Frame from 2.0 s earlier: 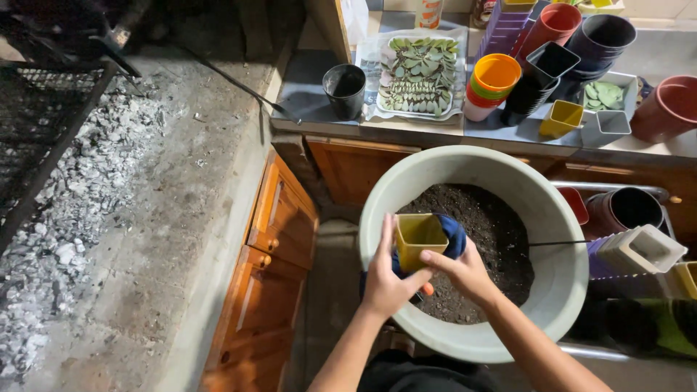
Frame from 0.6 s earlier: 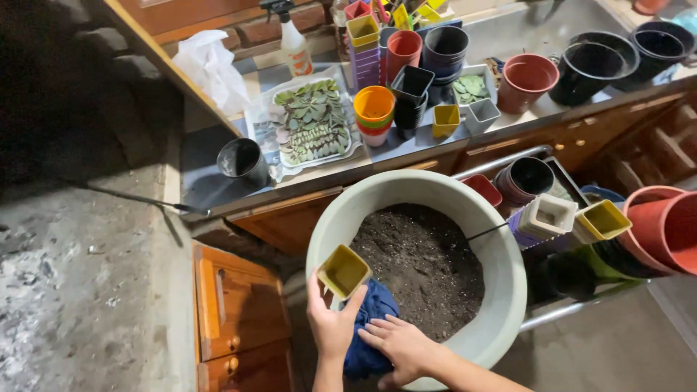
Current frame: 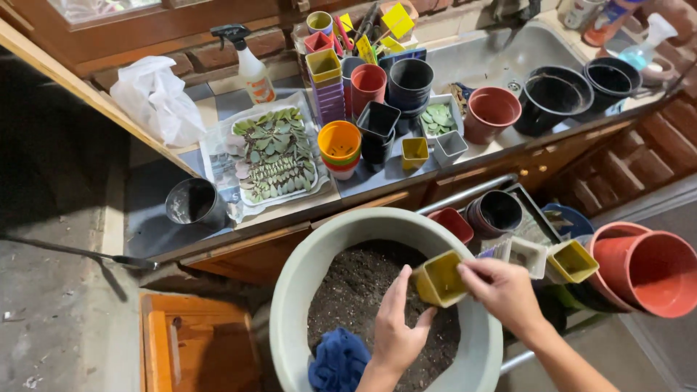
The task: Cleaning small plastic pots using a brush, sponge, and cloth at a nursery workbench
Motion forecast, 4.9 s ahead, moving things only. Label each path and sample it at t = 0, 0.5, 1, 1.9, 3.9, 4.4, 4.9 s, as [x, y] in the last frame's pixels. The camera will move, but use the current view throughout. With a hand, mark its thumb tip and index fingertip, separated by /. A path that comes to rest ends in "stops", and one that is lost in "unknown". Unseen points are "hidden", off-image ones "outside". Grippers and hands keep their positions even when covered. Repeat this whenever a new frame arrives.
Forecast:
yellow square plastic pot: [441, 279] [422, 140] [415, 152] stops
right hand: [463, 267]/[458, 259] [437, 133]/[439, 139] [430, 150]/[432, 151] [591, 314]/[584, 302] [464, 384]/outside [469, 374]/[472, 383] [543, 366]/[532, 360]

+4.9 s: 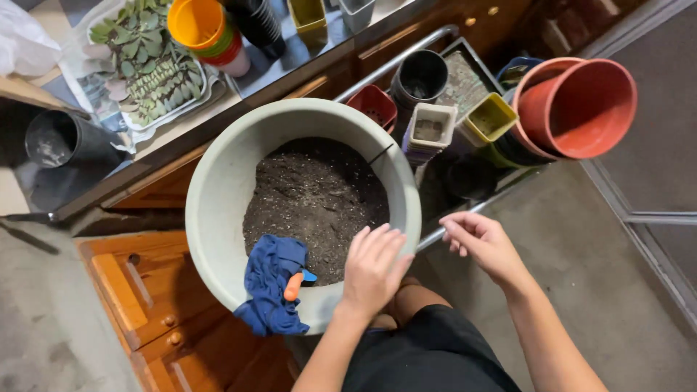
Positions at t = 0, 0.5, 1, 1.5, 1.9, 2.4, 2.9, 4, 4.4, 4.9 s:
yellow square plastic pot: [490, 118] [490, 118] [488, 117] [493, 117] [492, 118] [490, 114] [492, 124] [459, 155] [324, 221] [325, 224]
left hand: [414, 257]/[408, 238] [452, 284]/[447, 269] [502, 147]/[463, 120] [490, 143]/[472, 118] [492, 141]/[473, 118] [498, 136]/[472, 112] [503, 147]/[481, 107] [432, 275]/[415, 257] [367, 324]/[352, 312] [369, 296]/[358, 287]
right hand: [448, 225]/[441, 222] [516, 166]/[524, 157] [476, 134]/[508, 102] [482, 130]/[513, 107] [484, 132]/[514, 108] [487, 135]/[505, 100] [492, 104]/[493, 105] [469, 125]/[470, 123] [334, 208]/[337, 202] [318, 189]/[323, 192]

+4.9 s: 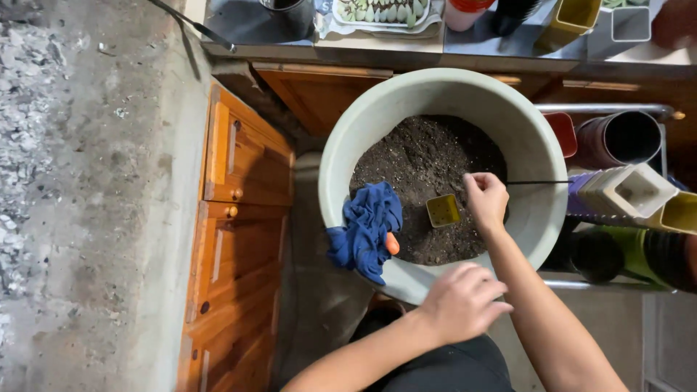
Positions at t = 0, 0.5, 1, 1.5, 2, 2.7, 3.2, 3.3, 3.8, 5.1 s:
yellow square plastic pot: [442, 210] [442, 210] [442, 206] [447, 227] [430, 230] [448, 190] [466, 226] [464, 229] [467, 234] [376, 212]
thin black paintbrush: [534, 182] [534, 182] [534, 182] [534, 182] [538, 177] [589, 300] [494, 291] [502, 289] [500, 284] [414, 208]
left hand: [507, 306]/[497, 290] [522, 295]/[513, 283] [527, 347]/[510, 330] [439, 251]/[439, 200] [442, 255]/[417, 204] [447, 209]/[433, 164] [452, 233]/[458, 199] [452, 235]/[458, 203] [455, 235]/[466, 207] [388, 229]/[354, 197]
right hand: [468, 177]/[467, 182] [475, 178]/[477, 179] [459, 188]/[463, 189] [460, 218]/[461, 210] [509, 166]/[505, 177] [571, 275]/[565, 265] [475, 258]/[468, 257] [481, 256]/[473, 252] [481, 257]/[473, 256] [426, 221]/[419, 212]

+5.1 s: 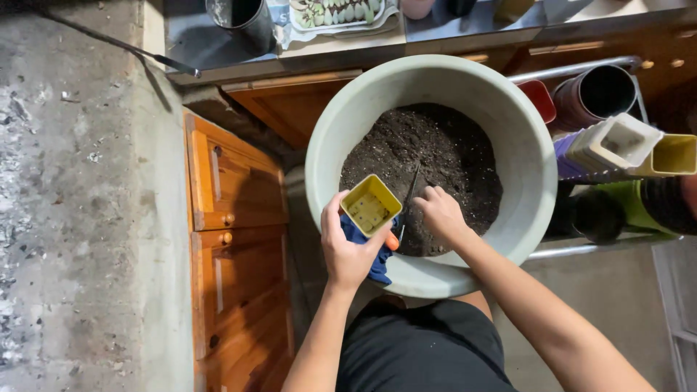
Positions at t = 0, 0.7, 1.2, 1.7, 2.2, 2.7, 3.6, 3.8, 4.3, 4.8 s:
yellow square plastic pot: [370, 206] [373, 212] [432, 197] [448, 187] [458, 188] [463, 200] [447, 177] [471, 183] [459, 181] [455, 179]
thin black paintbrush: [409, 199] [515, 155] [523, 235] [481, 204] [482, 190] [464, 216] [582, 192] [503, 227] [552, 204] [533, 255]
left hand: [385, 221]/[345, 194] [391, 232]/[348, 200] [430, 210]/[415, 178] [442, 198]/[440, 168] [450, 202]/[453, 169] [444, 209]/[466, 181] [430, 164]/[445, 172] [452, 167]/[467, 176] [441, 163]/[450, 185] [438, 162]/[448, 185]
right hand: [424, 211]/[415, 203] [557, 203]/[540, 175] [561, 270]/[537, 238] [501, 244]/[486, 209] [497, 231]/[484, 196] [494, 237]/[487, 219] [608, 237]/[607, 211] [516, 266]/[526, 256] [543, 235]/[540, 205] [495, 225]/[488, 219]

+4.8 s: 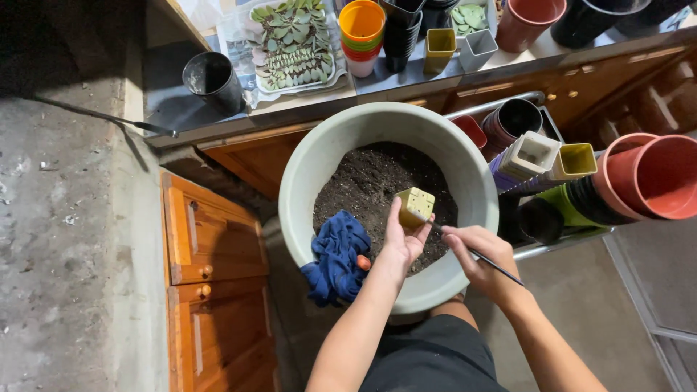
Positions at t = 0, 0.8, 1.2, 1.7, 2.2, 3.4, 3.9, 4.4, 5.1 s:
yellow square plastic pot: [415, 207] [409, 203] [409, 205] [404, 197] [425, 216] [429, 216] [432, 217] [427, 218] [426, 221]
thin black paintbrush: [481, 257] [473, 225] [486, 232] [499, 237] [487, 257] [468, 246] [463, 249] [470, 251] [470, 252]
left hand: [397, 193]/[411, 213] [392, 191]/[408, 211] [391, 192]/[407, 213] [401, 192]/[390, 195] [419, 229]/[406, 198] [408, 231]/[420, 195] [406, 235]/[422, 195] [411, 238]/[418, 195] [406, 242]/[416, 199]
right hand: [447, 237]/[441, 232] [460, 220]/[450, 215] [467, 220]/[455, 216] [484, 225]/[478, 222] [469, 239]/[463, 236] [444, 231]/[442, 234] [439, 234]/[436, 237] [443, 237]/[438, 237] [446, 237]/[444, 240]

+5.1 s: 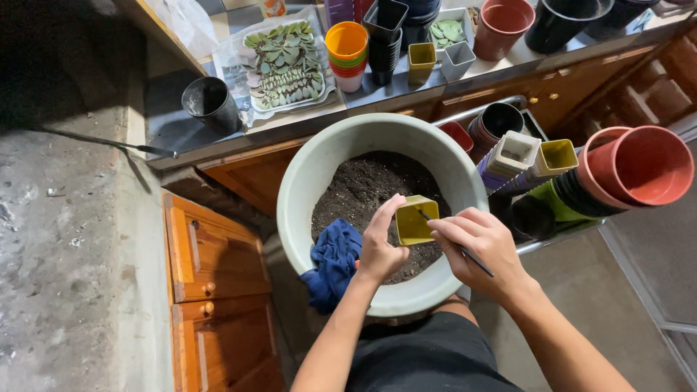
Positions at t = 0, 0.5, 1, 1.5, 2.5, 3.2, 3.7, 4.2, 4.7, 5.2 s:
yellow square plastic pot: [416, 220] [415, 219] [413, 212] [409, 214] [353, 228] [390, 224] [412, 210] [404, 218] [411, 221] [410, 222]
thin black paintbrush: [456, 243] [467, 224] [443, 241] [446, 250] [561, 222] [494, 200] [526, 145] [514, 147] stops
left hand: [400, 242]/[405, 199] [402, 238]/[405, 200] [409, 235]/[397, 194] [410, 236]/[393, 197] [348, 232]/[346, 220] [392, 241]/[369, 210] [405, 204]/[393, 208] [393, 210]/[395, 218] [398, 214]/[403, 221] [397, 214]/[402, 221]
right hand: [433, 230]/[431, 233] [441, 221]/[434, 225] [423, 232]/[415, 232] [431, 234]/[422, 237] [548, 215]/[541, 207] [515, 225]/[514, 216] [545, 167]/[545, 157] [536, 170]/[537, 161] [537, 163]/[538, 154] [536, 162]/[537, 153]

